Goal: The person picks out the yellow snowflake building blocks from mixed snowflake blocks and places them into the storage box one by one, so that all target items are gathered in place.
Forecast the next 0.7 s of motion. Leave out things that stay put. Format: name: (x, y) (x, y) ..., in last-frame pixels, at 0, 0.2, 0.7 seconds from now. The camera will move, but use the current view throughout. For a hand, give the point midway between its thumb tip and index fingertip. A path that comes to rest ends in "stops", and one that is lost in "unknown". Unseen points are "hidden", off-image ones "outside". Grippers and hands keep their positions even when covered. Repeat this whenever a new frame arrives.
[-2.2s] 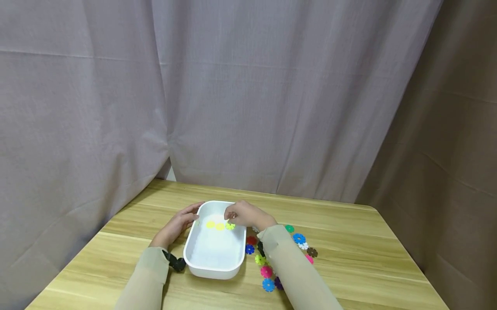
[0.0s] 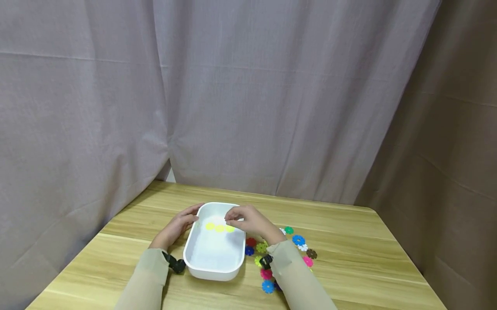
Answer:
right hand: (235, 221) (240, 221) (260, 223)

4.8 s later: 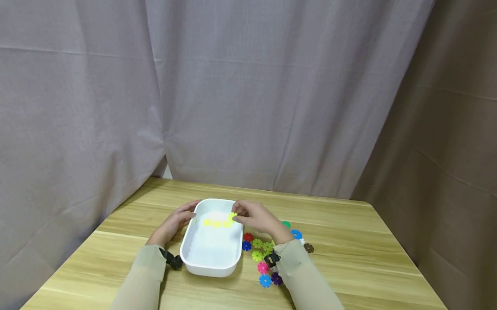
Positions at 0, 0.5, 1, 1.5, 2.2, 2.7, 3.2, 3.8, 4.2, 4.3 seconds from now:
yellow snowflake block: (233, 217) (218, 221) (207, 226) (204, 232) (200, 234) stops
right hand: (242, 216) (226, 219) (217, 222) (215, 229) (211, 233) (212, 232) (212, 228) (215, 227) (221, 224) (225, 224)

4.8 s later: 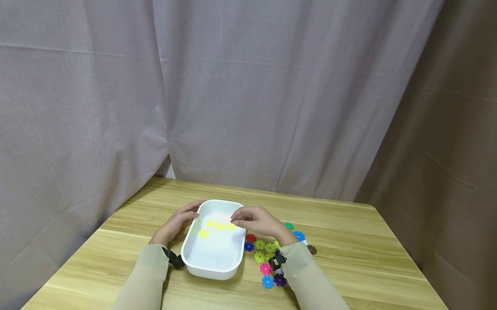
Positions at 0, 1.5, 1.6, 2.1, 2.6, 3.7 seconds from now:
yellow snowflake block: (260, 245) (260, 243) (260, 243) (260, 241) (260, 240) (254, 226)
right hand: (242, 221) (270, 243) (270, 243) (271, 239) (269, 237) (264, 222)

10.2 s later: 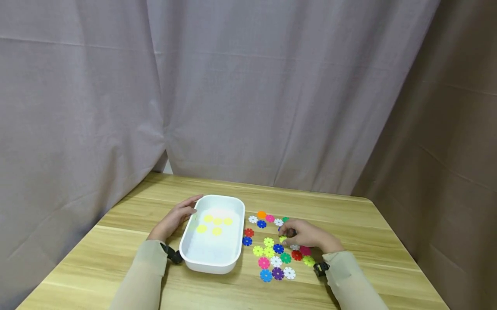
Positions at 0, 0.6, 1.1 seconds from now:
right hand: (288, 238) (292, 238) (285, 229)

